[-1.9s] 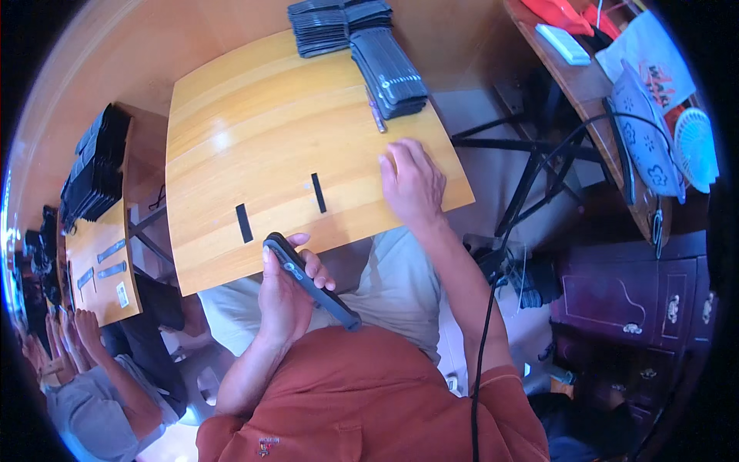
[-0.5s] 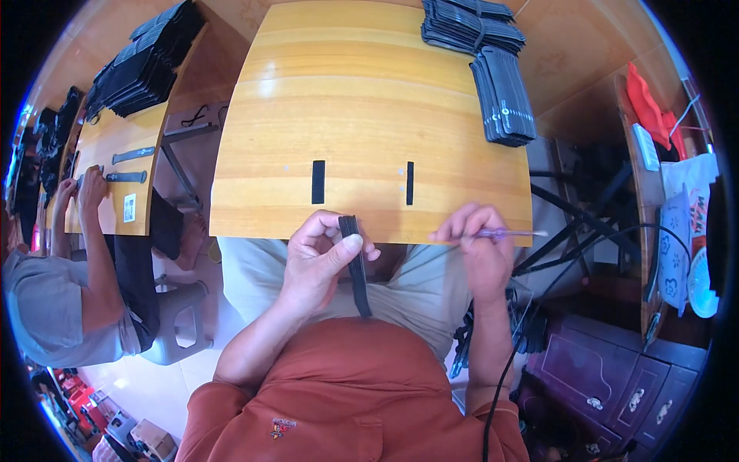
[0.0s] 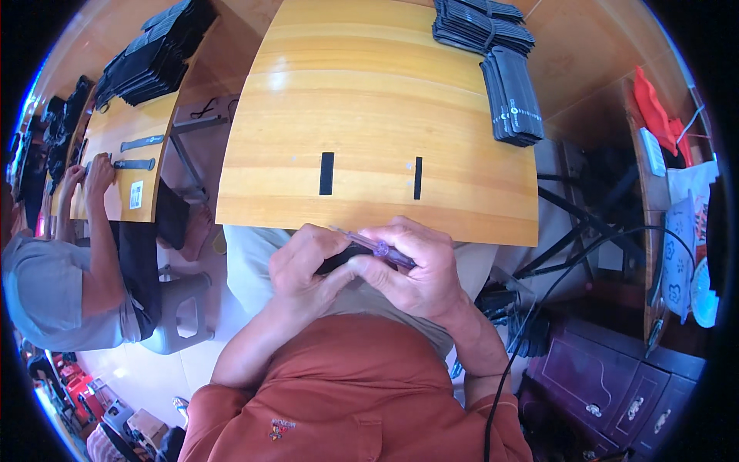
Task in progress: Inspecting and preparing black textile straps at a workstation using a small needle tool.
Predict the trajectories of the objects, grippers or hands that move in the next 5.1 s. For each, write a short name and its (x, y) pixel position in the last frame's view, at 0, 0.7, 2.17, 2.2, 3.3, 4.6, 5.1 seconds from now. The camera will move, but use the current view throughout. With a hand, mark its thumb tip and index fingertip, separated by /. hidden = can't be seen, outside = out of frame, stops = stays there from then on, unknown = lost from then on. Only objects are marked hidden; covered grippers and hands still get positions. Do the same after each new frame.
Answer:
bundle of black textile straps: (339, 259) (253, 258) (254, 231) (254, 231) (252, 228) (233, 248) (236, 252)
purple-handled needle tool: (375, 247) (339, 268) (339, 247) (339, 247) (338, 272) (306, 277) hidden
left hand: (363, 260)/(347, 243) (330, 268)/(325, 230) (322, 246)/(311, 218) (322, 246)/(310, 218) (322, 256)/(313, 226) (302, 264)/(290, 240) (311, 262)/(295, 240)
right hand: (357, 259)/(366, 233) (341, 270)/(346, 243) (359, 260)/(344, 238) (359, 260)/(344, 239) (363, 275)/(347, 251) (341, 279)/(324, 264) (358, 278)/(330, 261)

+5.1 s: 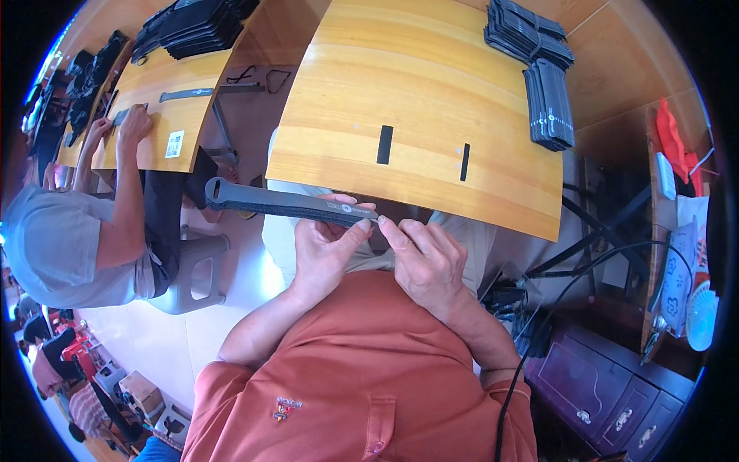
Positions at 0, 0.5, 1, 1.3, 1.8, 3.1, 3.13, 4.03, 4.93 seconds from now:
bundle of black textile straps: (292, 204) (310, 202) (310, 201) (332, 186) (348, 184) (339, 164) (339, 164) (317, 194) (321, 194)
purple-handled needle tool: hidden hidden hidden (374, 245) hidden (419, 234) (418, 235) (418, 244) (394, 233)
left hand: (366, 222)/(353, 200) (376, 231)/(366, 208) (377, 246)/(367, 225) (363, 263)/(366, 244) (365, 251)/(373, 239) (357, 223)/(372, 230) (357, 223)/(373, 230) (378, 236)/(378, 213) (363, 223)/(367, 205)
right hand: (407, 243)/(387, 222) (407, 238)/(394, 217) (403, 248)/(385, 232) (410, 247)/(386, 237) (381, 262)/(380, 247) (387, 243)/(386, 233) (386, 244)/(386, 234) (389, 244)/(389, 231) (405, 239)/(398, 225)

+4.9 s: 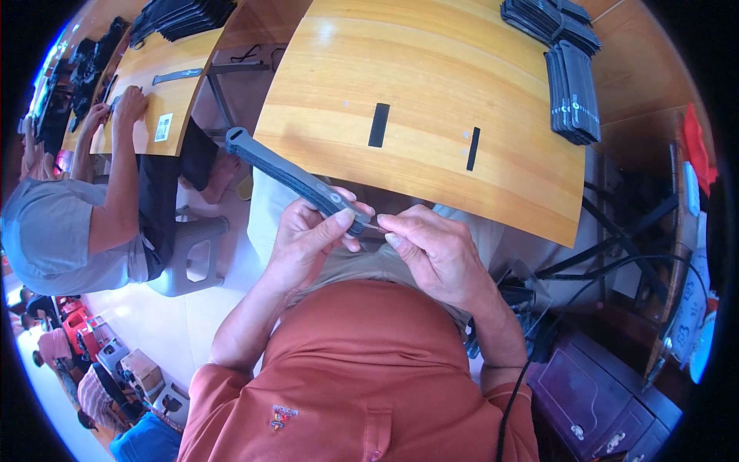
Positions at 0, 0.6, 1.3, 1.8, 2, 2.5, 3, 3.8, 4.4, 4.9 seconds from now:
bundle of black textile straps: (299, 181) (301, 181) (295, 189) (297, 193) (300, 193) (302, 191) (309, 188) (313, 194) (288, 214) (288, 213)
purple-handled needle tool: (381, 230) (381, 228) (379, 234) (380, 233) (381, 233) (398, 241) (400, 245) (405, 231) hidden hidden
left hand: (346, 215)/(353, 195) (351, 217)/(357, 197) (357, 229)/(362, 200) (357, 226)/(363, 201) (358, 225)/(364, 203) (359, 240)/(366, 222) (359, 248)/(367, 226) (364, 238)/(366, 223) (344, 237)/(344, 220) (344, 233)/(344, 220)
right hand: (393, 238)/(386, 221) (395, 238)/(389, 220) (394, 244)/(386, 228) (395, 244)/(384, 222) (395, 244)/(384, 222) (371, 247)/(371, 228) (379, 243)/(379, 235) (381, 238)/(373, 229) (380, 245)/(374, 228) (378, 245)/(373, 229)

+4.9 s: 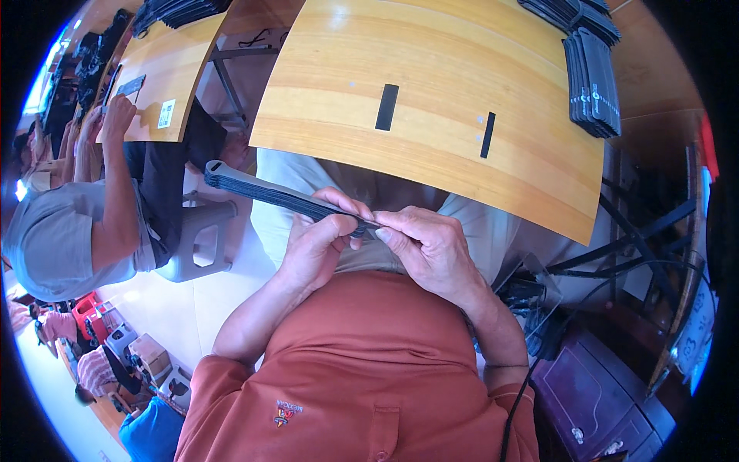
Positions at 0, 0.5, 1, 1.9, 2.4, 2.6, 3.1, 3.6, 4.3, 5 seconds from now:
bundle of black textile straps: (290, 200) (291, 198) (289, 198) (285, 200) (285, 206) (286, 206) (290, 208) (296, 201) (316, 184) (325, 177)
left hand: (348, 221)/(348, 208) (350, 222)/(349, 208) (351, 221)/(349, 206) (352, 221)/(350, 208) (359, 227)/(356, 214) (360, 225)/(358, 214) (363, 219)/(357, 202) (363, 218)/(357, 200) (374, 221)/(368, 202) (374, 233)/(372, 210)
right hand: (384, 234)/(379, 218) (386, 234)/(378, 218) (387, 232)/(380, 215) (388, 233)/(382, 216) (388, 236)/(384, 223) (388, 237)/(384, 223) (393, 232)/(386, 208) (399, 239)/(384, 211) (396, 227)/(384, 213) (391, 235)/(378, 225)

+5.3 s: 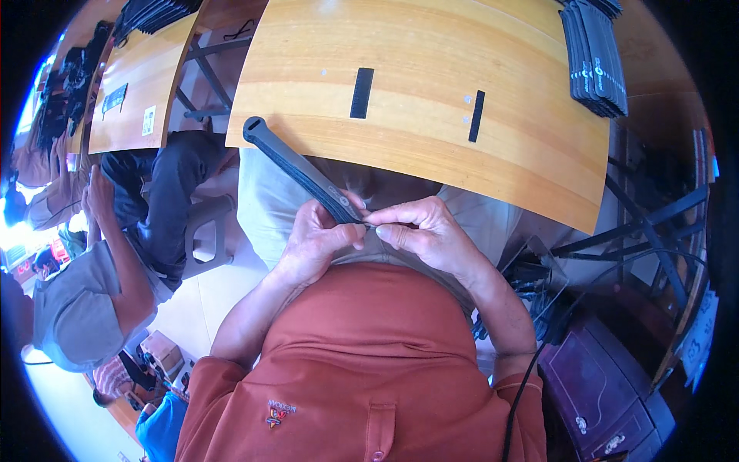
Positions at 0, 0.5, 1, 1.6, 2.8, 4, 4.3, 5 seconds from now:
bundle of black textile straps: (305, 173) (291, 193) (289, 192) (290, 195) (307, 188) (320, 174) stops
right hand: (378, 231)/(366, 221) (381, 224)/(371, 211) (387, 226)/(376, 210) (383, 225)/(370, 204) (405, 233)/(383, 219) (392, 236)/(381, 226) (402, 232)/(379, 221) (388, 236)/(382, 233)

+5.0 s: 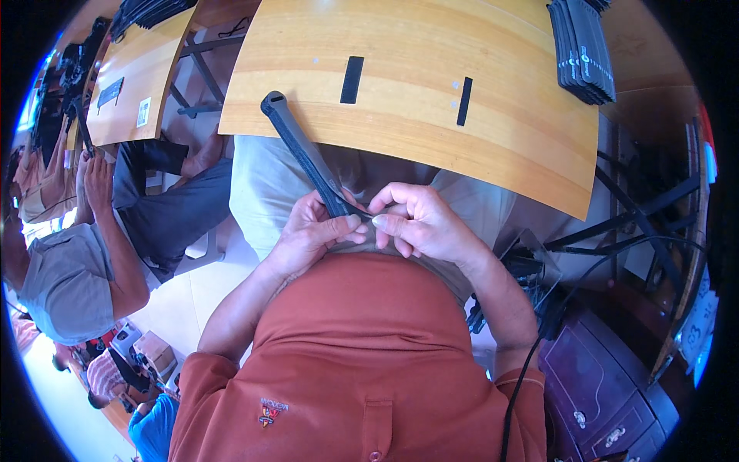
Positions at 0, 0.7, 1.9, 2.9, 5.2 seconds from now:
bundle of black textile straps: (308, 157) (307, 159) (301, 164) (304, 172) (307, 157)
purple-handled needle tool: hidden hidden hidden (397, 227) (376, 264)
left hand: (353, 219)/(354, 200) (354, 218)/(352, 198) (356, 222)/(358, 204) (354, 229)/(355, 215) (339, 241)/(350, 218)
right hand: (378, 221)/(372, 218) (376, 221)/(371, 213) (376, 225)/(364, 209) (372, 225)/(370, 222) (359, 239)/(352, 230)

